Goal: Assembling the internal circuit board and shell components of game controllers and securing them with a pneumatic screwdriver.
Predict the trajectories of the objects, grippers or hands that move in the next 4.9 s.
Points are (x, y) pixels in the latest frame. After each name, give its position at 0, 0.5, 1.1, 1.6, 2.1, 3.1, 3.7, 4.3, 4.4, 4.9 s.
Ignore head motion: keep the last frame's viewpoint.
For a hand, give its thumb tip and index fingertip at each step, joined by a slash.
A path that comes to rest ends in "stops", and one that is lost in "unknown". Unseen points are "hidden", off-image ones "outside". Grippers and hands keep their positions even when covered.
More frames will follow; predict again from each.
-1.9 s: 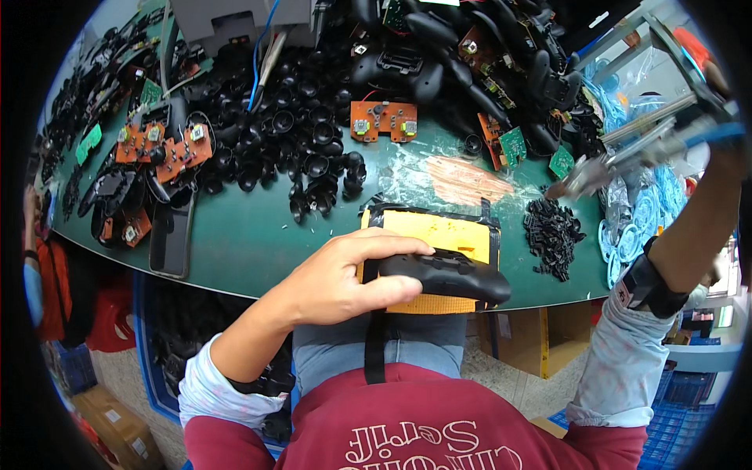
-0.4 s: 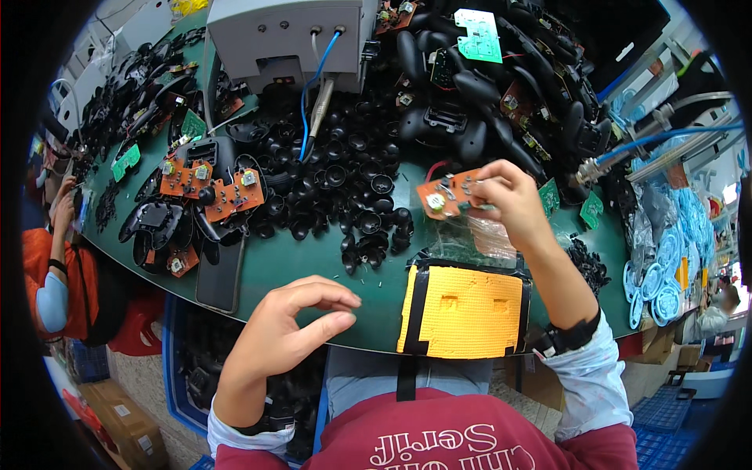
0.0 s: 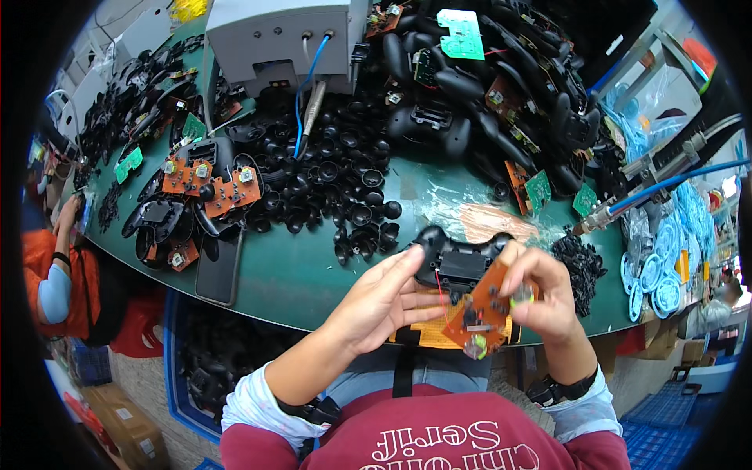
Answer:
orange circuit board: (490, 308) (542, 287) (491, 283) (467, 303) (436, 294) (464, 293) (464, 289) (473, 298) (471, 314) (489, 265)
black controller back shell: (461, 261) (492, 319) (486, 342) (488, 342) (479, 326) (471, 334) (460, 338) (470, 332) (469, 335) (472, 310)
left hand: (416, 248)/(432, 254) (446, 325)/(415, 232) (475, 306)/(475, 258) (463, 324)/(455, 293) (446, 311)/(435, 276) (473, 308)/(460, 269) (463, 311)/(459, 276) (465, 313)/(469, 281) (474, 286)/(464, 287) (454, 343)/(453, 309)
right hand: (512, 309)/(507, 286) (539, 283)/(533, 243) (504, 299)/(511, 285) (551, 245)/(555, 238) (552, 238)/(555, 232) (490, 310)/(492, 300) (478, 317)/(492, 299) (491, 310)/(490, 273) (492, 298)/(490, 275) (512, 269)/(520, 245)

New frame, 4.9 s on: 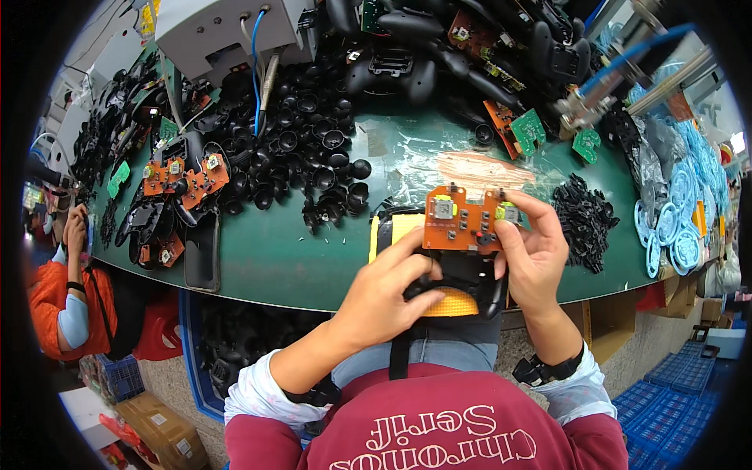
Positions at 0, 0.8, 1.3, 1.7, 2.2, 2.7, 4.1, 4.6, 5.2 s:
orange circuit board: (470, 220) (453, 255) (451, 254) (455, 255) (453, 254) (455, 256) (456, 249) stops
black thumbstick cap: hidden hidden hidden hidden hidden hidden (332, 214) (422, 251) (430, 251)
black thumbstick cap: hidden hidden hidden hidden hidden hidden (513, 233) (488, 229) (483, 229)
left hand: (444, 311)/(438, 274) (415, 297)/(425, 273) (406, 292)/(421, 274) (406, 287)/(407, 280) (400, 292)/(408, 271) (425, 302)/(442, 284) (338, 221)/(329, 190) (423, 267)/(428, 241) (429, 266)/(435, 236)
right hand: (501, 223)/(508, 195) (488, 258)/(493, 233) (479, 261)/(485, 237) (481, 264)/(486, 238) (480, 264)/(486, 238) (480, 267)/(486, 239) (518, 253)/(521, 241) (493, 263)/(501, 250) (495, 265)/(495, 251)

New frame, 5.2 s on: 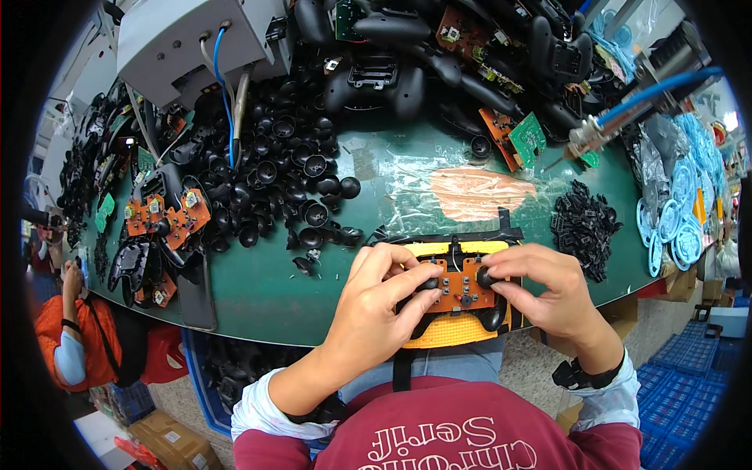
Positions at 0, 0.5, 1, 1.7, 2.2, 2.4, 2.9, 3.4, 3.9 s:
black controller back shell: (458, 296) (458, 296) (458, 296) (458, 296) hidden hidden hidden (461, 338) (464, 353)
black thumbstick cap: (485, 277) (483, 278) (519, 267) (508, 282) hidden hidden hidden (478, 307) hidden
black controller front shell: hidden hidden hidden (594, 264) (464, 283) (454, 288) (453, 290) (462, 320) (463, 339)
left hand: (428, 296)/(432, 266) (427, 299)/(432, 269) (412, 292)/(419, 266) (462, 311)/(454, 216) (431, 322)/(411, 236) (434, 320)/(423, 252) (429, 326)/(418, 265) (454, 356)/(447, 288) (458, 352)/(462, 320)
right hand: (496, 291)/(496, 279) (493, 292)/(496, 276) (480, 290)/(487, 270) (638, 286)/(643, 259) (484, 313)/(491, 252) (472, 316)/(476, 257) (471, 323)/(469, 266) (480, 327)/(487, 290) (465, 347)/(473, 327)

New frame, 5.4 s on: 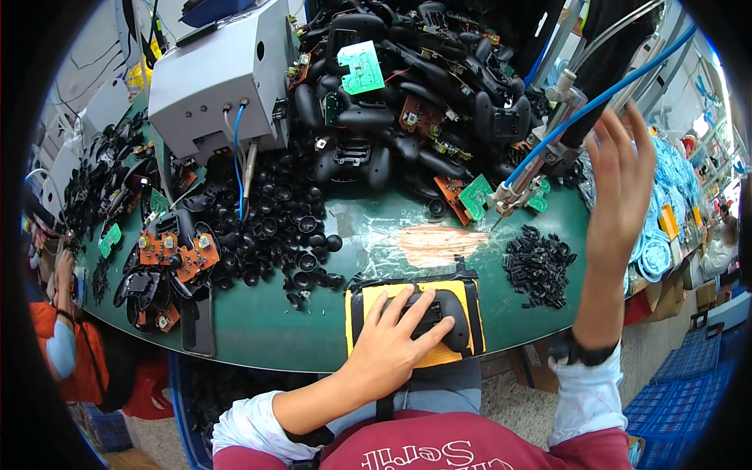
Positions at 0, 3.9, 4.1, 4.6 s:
black controller back shell: (423, 320) (403, 314) (409, 316) (407, 323)
left hand: (413, 345)/(451, 321) (404, 360)/(408, 298) (405, 361)/(412, 297) (390, 347)/(401, 311)

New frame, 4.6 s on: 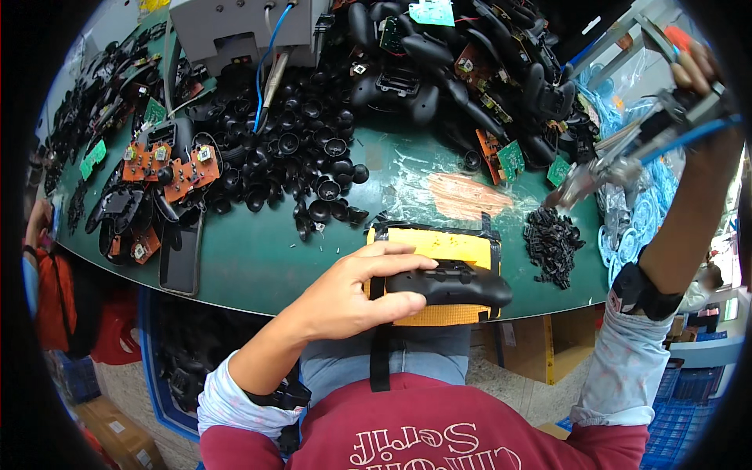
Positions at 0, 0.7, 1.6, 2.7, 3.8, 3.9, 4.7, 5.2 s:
orange circuit board: hidden hidden (362, 107) (437, 292) (397, 289) (399, 288) (435, 268) (441, 261)
black controller back shell: hidden hidden (435, 33) (458, 314) (452, 302) (454, 303) (439, 313) (438, 311)
small black plastic button piece: hidden hidden hidden hidden (489, 252) (488, 252) (464, 281) (462, 274)
left hand: (416, 306)/(428, 266) (423, 290)/(413, 268) (360, 206)/(355, 174) (445, 312)/(444, 287) (411, 305)/(404, 277) (416, 303)/(407, 274) (445, 272)/(438, 244) (455, 272)/(441, 239)

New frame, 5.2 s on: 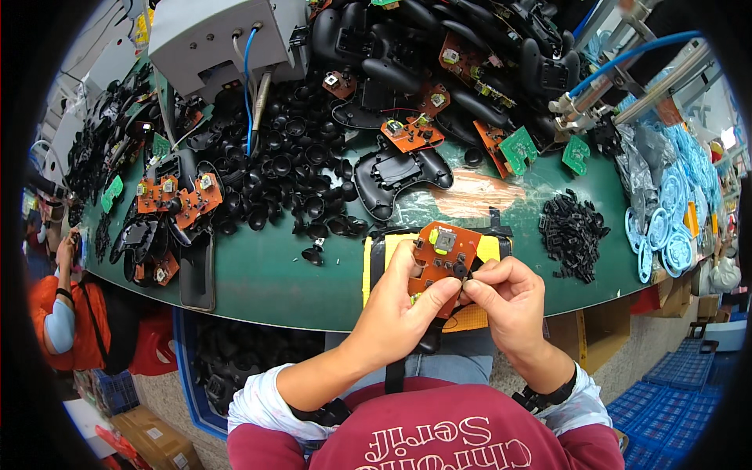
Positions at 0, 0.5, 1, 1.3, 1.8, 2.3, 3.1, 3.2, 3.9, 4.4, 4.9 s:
orange circuit board: (442, 266) (447, 275) (459, 243) (456, 285) (447, 292) stops
black controller back shell: (437, 320) (448, 313) (449, 300) (451, 304) (448, 303) stops
black thumbstick cap: (313, 255) (313, 255) (313, 255) (313, 255) (313, 255) (313, 255) (313, 255) (313, 255) (305, 253) (326, 273) (335, 267)
left hand: (453, 278)/(440, 243) (456, 286)/(450, 272) (444, 350)/(435, 302) (426, 333)/(408, 316) (426, 347)/(422, 316) (417, 336)/(415, 313) (406, 318)/(406, 306) (380, 305)/(377, 290) (314, 260)/(310, 238) (337, 279)/(334, 263) (343, 275)/(340, 256)
right hand: (469, 285)/(474, 277) (477, 277)/(470, 236) (486, 239)/(487, 209) (488, 281)/(491, 253) (479, 287)/(482, 261) (474, 297)/(474, 280) (480, 299)/(461, 290) (482, 292)/(465, 276) (372, 235)/(373, 217) (379, 220)/(371, 213) (387, 223)/(375, 213)

